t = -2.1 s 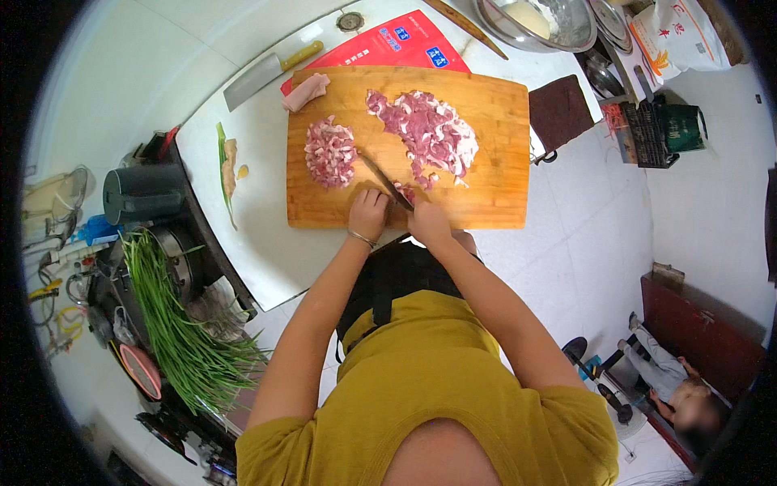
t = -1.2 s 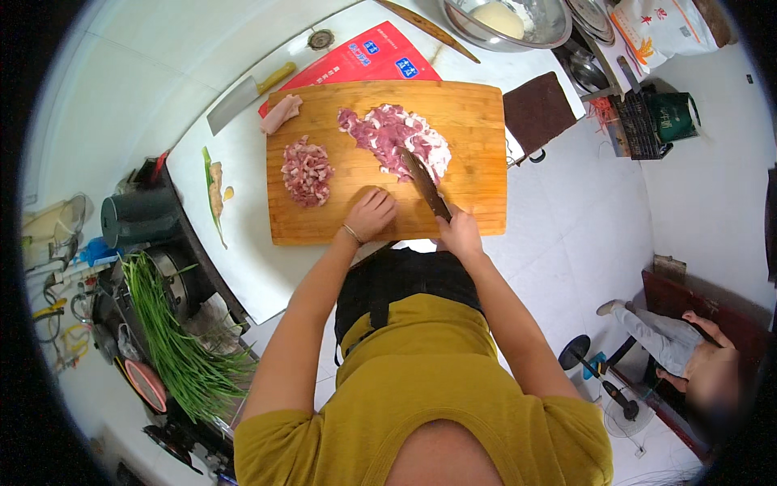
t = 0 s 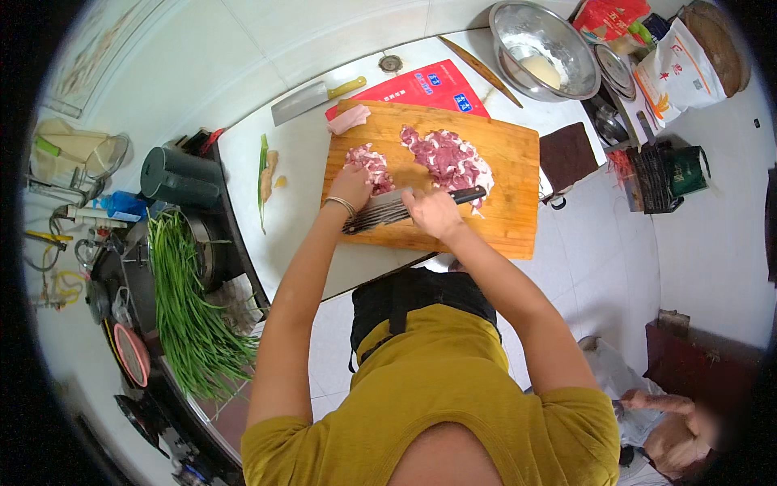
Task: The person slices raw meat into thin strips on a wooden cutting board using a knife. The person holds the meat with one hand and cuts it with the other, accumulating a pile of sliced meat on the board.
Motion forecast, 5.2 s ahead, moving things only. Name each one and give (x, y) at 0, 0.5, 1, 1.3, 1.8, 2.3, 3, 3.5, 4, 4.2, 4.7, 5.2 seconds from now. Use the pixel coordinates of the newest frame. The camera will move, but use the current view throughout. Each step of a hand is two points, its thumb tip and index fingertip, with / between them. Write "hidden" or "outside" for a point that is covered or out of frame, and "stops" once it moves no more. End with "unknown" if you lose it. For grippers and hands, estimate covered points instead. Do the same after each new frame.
black-handled kitchen knife: (398, 208) (471, 229) (496, 223) (487, 220) (457, 219) (445, 220) (430, 214) (422, 203) (428, 207) (424, 209) (429, 215) (435, 213)
small slice of raw meat: hidden hidden (441, 190) (432, 198) (408, 216) (416, 216) (426, 214) (425, 213) (425, 214) (425, 212) (425, 214) (432, 213)
left hand: (367, 184)/(368, 178) (427, 196)/(424, 187) (447, 192)/(442, 186) (441, 197)/(432, 199) (403, 218)/(397, 218) (417, 222)/(419, 212) (421, 225)/(427, 219) (421, 225)/(428, 217) (420, 224)/(425, 218) (421, 223)/(426, 217) (420, 225)/(425, 217) (425, 226)/(435, 218)
right hand: (415, 205)/(415, 200) (490, 256)/(497, 252) (503, 251)/(510, 254) (495, 247)/(501, 248) (471, 248)/(477, 251) (460, 249)/(470, 251) (454, 241)/(457, 239) (445, 234)/(448, 230) (448, 238)/(451, 237) (442, 241)/(446, 239) (453, 246)/(456, 242) (457, 242)/(461, 238)

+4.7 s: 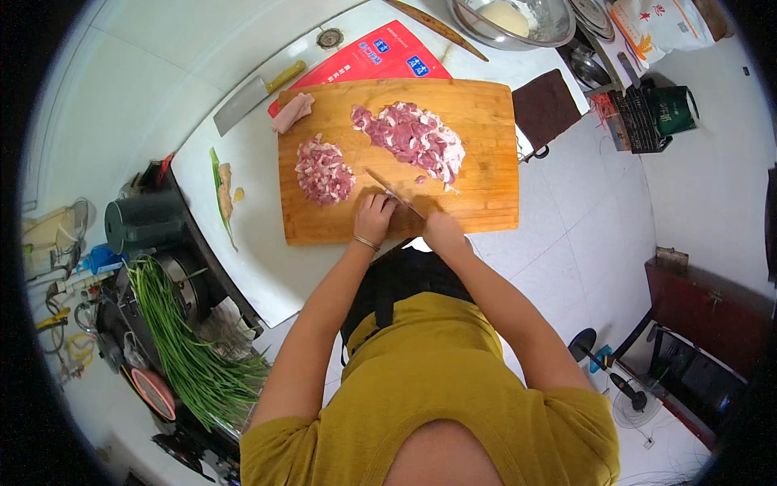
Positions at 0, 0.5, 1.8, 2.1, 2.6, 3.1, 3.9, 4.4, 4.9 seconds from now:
black-handled kitchen knife: (399, 197) (405, 193) (400, 190) (401, 195) (398, 187) (398, 190) (397, 194) (407, 183) (395, 197)

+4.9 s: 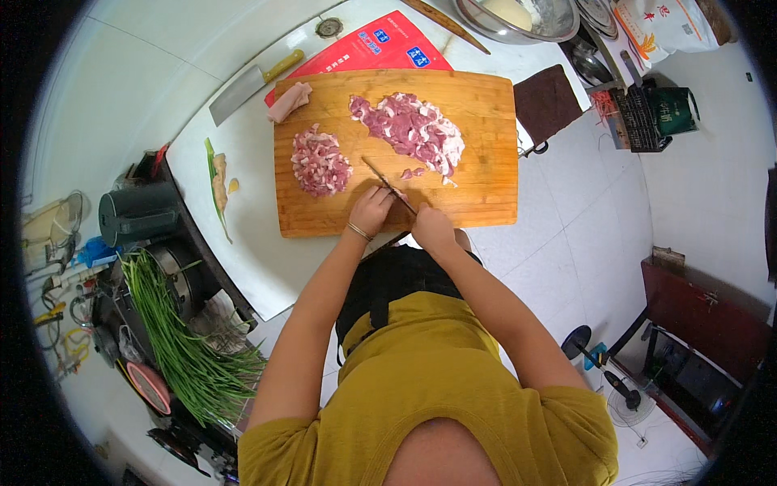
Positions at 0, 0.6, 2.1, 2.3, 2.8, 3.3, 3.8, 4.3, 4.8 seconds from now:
black-handled kitchen knife: (392, 188) (391, 174) (398, 160) (392, 180) (382, 181) (379, 182) (379, 168) (389, 186) (390, 186)
left hand: (389, 204)/(394, 195) (394, 200)/(397, 191) (386, 202)/(391, 196) (381, 203)/(384, 195) (385, 205)/(387, 196) (384, 204)/(387, 197) (387, 205)/(387, 202) (385, 205)/(387, 199) (376, 196)/(375, 193)
right hand: (420, 221)/(423, 217) (418, 204)/(421, 197) (420, 191)/(425, 184) (416, 209)/(421, 201) (412, 213)/(414, 209) (407, 212)/(409, 208) (403, 195)/(408, 195) (417, 215)/(421, 212) (416, 215)/(419, 211)

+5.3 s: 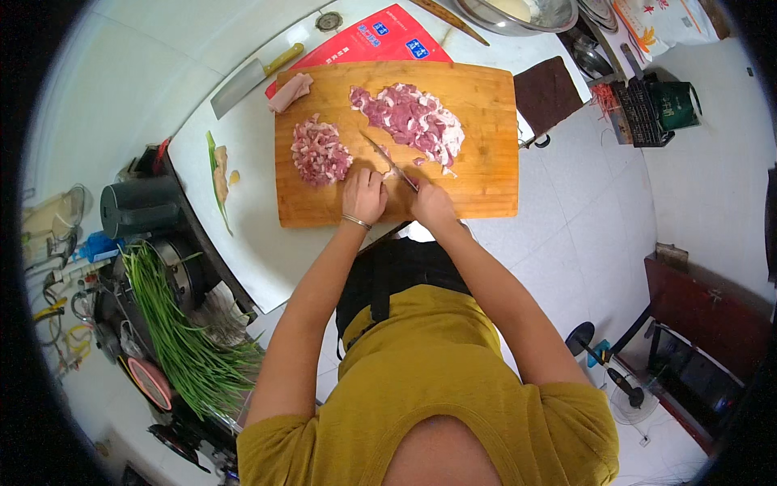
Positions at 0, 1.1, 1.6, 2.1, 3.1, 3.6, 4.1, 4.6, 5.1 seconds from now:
black-handled kitchen knife: (393, 165) (400, 170) (414, 169) (442, 171) (432, 168) (436, 168) (452, 165) (451, 176) (450, 176)
small slice of raw meat: (390, 170) (390, 170) (390, 170) (414, 174) hidden hidden hidden hidden hidden
left hand: (382, 189)/(377, 181) (384, 195)/(381, 190) (372, 172)/(373, 157) (415, 182)/(413, 162) (348, 172)/(348, 160) (333, 162)/(334, 160) (325, 129)/(323, 122) (395, 121)/(393, 107) (395, 128)/(390, 118)
right hand: (418, 197)/(422, 191) (425, 201)/(429, 196) (434, 201)/(441, 198) (453, 204)/(460, 202) (443, 202)/(452, 201) (447, 201)/(455, 198) (459, 200)/(467, 197) (459, 210)/(467, 207) (457, 212)/(464, 209)

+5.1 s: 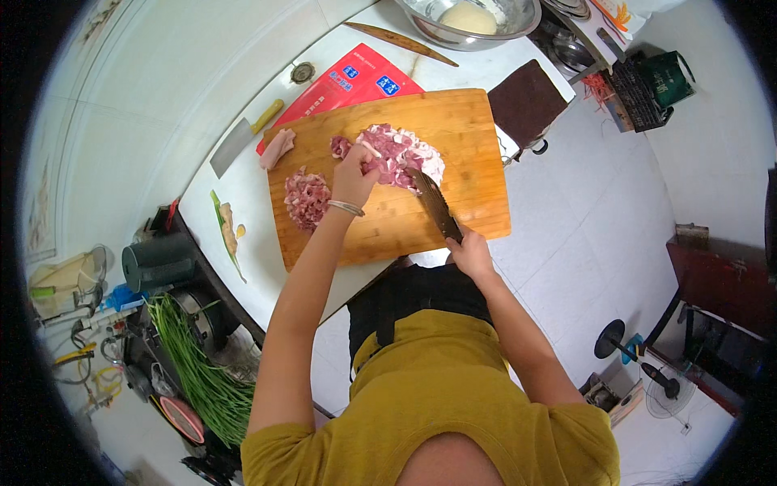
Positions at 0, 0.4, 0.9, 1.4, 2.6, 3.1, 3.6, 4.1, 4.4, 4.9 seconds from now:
black-handled kitchen knife: (437, 205) (425, 207) (394, 217) (394, 218) (383, 214) (372, 205) (373, 197) (382, 220) (392, 222) (398, 227)
long slice of raw meat: (369, 162) (378, 220) (385, 214) (387, 214) (380, 213) (382, 214) (385, 222) stops
left hand: (374, 170)/(366, 162) (373, 225)/(363, 217) (384, 229)/(389, 217) (384, 227)/(391, 216) (385, 231)/(389, 219) stops
right hand: (448, 239)/(456, 235) (441, 242)/(448, 237) (424, 240)/(428, 237) (424, 241)/(426, 236) (413, 237)/(417, 234) (403, 229)/(404, 222) (402, 220)/(405, 213) (412, 243)/(415, 239) (421, 249)/(425, 241) (428, 249)/(431, 244)

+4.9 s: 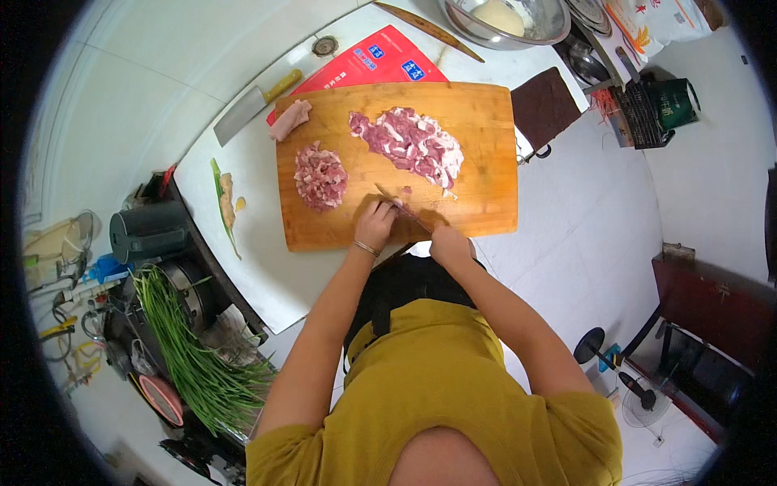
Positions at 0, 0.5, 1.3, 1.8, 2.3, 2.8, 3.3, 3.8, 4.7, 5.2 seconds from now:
black-handled kitchen knife: (408, 213) (400, 205) (394, 202) (390, 202) (384, 195) (387, 183) (390, 204) (391, 205) (394, 210) (399, 213)
right hand: (437, 237)/(440, 233) (429, 235)/(432, 233) (422, 232)/(427, 223) (425, 228)/(428, 224) (416, 227)/(420, 218) (416, 208)/(420, 205) (425, 227)/(428, 223) (424, 229)/(427, 224) (426, 239)/(429, 234) (428, 241)/(431, 234)

